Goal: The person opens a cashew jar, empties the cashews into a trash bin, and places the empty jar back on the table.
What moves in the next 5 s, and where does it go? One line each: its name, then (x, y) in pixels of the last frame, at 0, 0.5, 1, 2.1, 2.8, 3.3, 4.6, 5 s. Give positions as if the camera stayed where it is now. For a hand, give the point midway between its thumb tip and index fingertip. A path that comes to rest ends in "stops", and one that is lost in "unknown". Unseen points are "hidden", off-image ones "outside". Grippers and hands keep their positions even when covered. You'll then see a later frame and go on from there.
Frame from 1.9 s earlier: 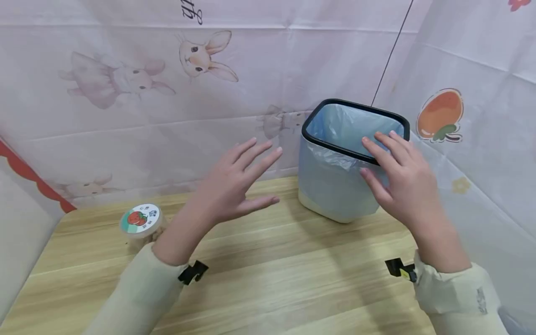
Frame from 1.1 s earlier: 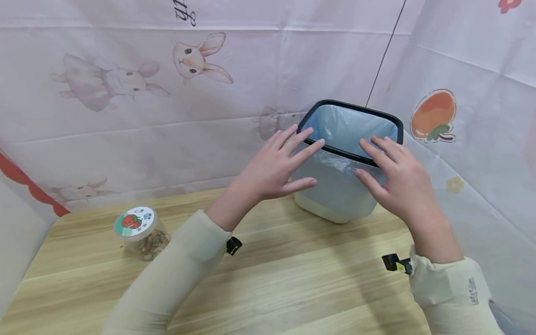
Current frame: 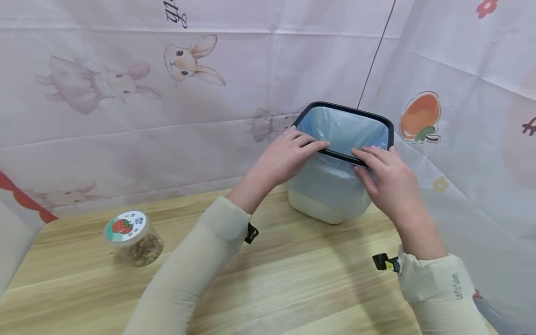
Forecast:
trash bin with black rim and blue liner: (338, 163) (337, 163) (332, 166) (311, 170) (300, 172) (289, 173) (269, 174) (261, 174)
left hand: (315, 149) (314, 148) (308, 149) (288, 160) (277, 164) (267, 168) (247, 177) (239, 178)
right hand: (350, 161) (349, 161) (345, 164) (326, 170) (316, 173) (306, 173) (289, 174) (282, 174)

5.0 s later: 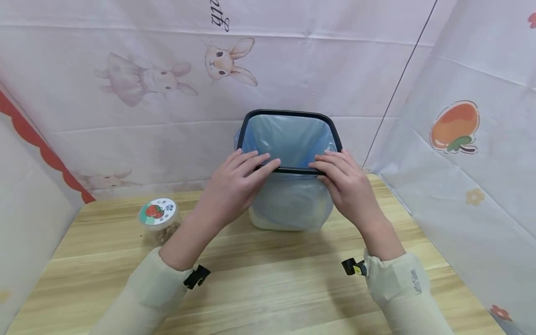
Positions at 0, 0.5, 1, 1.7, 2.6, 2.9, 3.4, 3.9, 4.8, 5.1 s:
trash bin with black rim and blue liner: (289, 170) (276, 171) (265, 171) (257, 171) stops
left hand: (269, 172) (257, 174) (245, 174) (238, 172) (177, 188) (161, 197) (161, 201) (167, 207) (170, 209) (172, 211)
right hand: (310, 171) (300, 170) (288, 167) (280, 165) (246, 199) (221, 218) (180, 223) (172, 222) (165, 222) (165, 224)

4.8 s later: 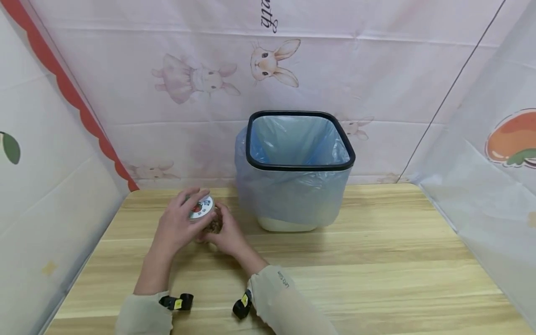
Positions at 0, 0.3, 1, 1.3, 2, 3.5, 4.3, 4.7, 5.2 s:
clear plastic cashew jar: (209, 221) (213, 225) (226, 235) (241, 241) (284, 266) (353, 273) (335, 263) (335, 263) (340, 253)
round jar lid with printed label: (199, 207) (202, 210) (212, 216) (220, 222) (253, 248) (310, 252) (299, 246) (300, 249) (303, 242)
left hand: (208, 203) (210, 205) (222, 211) (230, 218) (258, 243) (305, 249) (299, 243) (300, 248) (300, 248)
right hand: (202, 216) (202, 217) (210, 223) (219, 227) (242, 249) (277, 252) (272, 251) stops

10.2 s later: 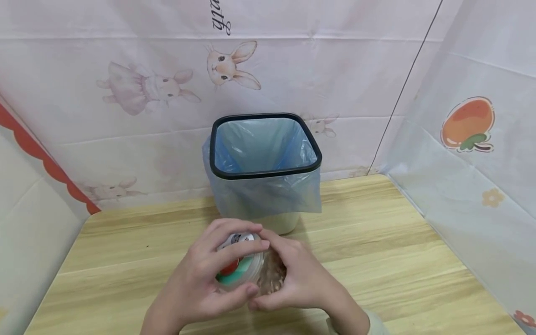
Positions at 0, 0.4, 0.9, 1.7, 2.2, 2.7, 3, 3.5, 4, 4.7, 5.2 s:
left hand: (262, 265) (260, 262) (257, 251) (263, 263) (261, 252) (259, 268) (259, 266) (258, 254) (260, 269) (257, 251) (258, 263)

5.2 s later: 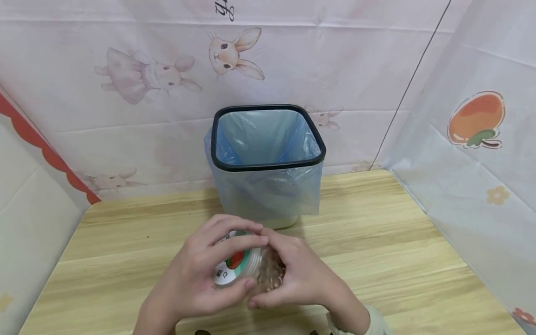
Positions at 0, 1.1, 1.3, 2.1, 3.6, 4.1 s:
clear plastic cashew jar: (265, 267) (267, 264) (268, 265) (269, 257) (261, 257) (259, 256)
round jar lid with printed label: (234, 261) (236, 256) (235, 259) (237, 251) (221, 249) (206, 235)
left hand: (260, 259) (257, 262) (257, 263) (257, 255) (238, 240) (211, 224)
right hand: (242, 267) (245, 261) (247, 265) (249, 256) stops

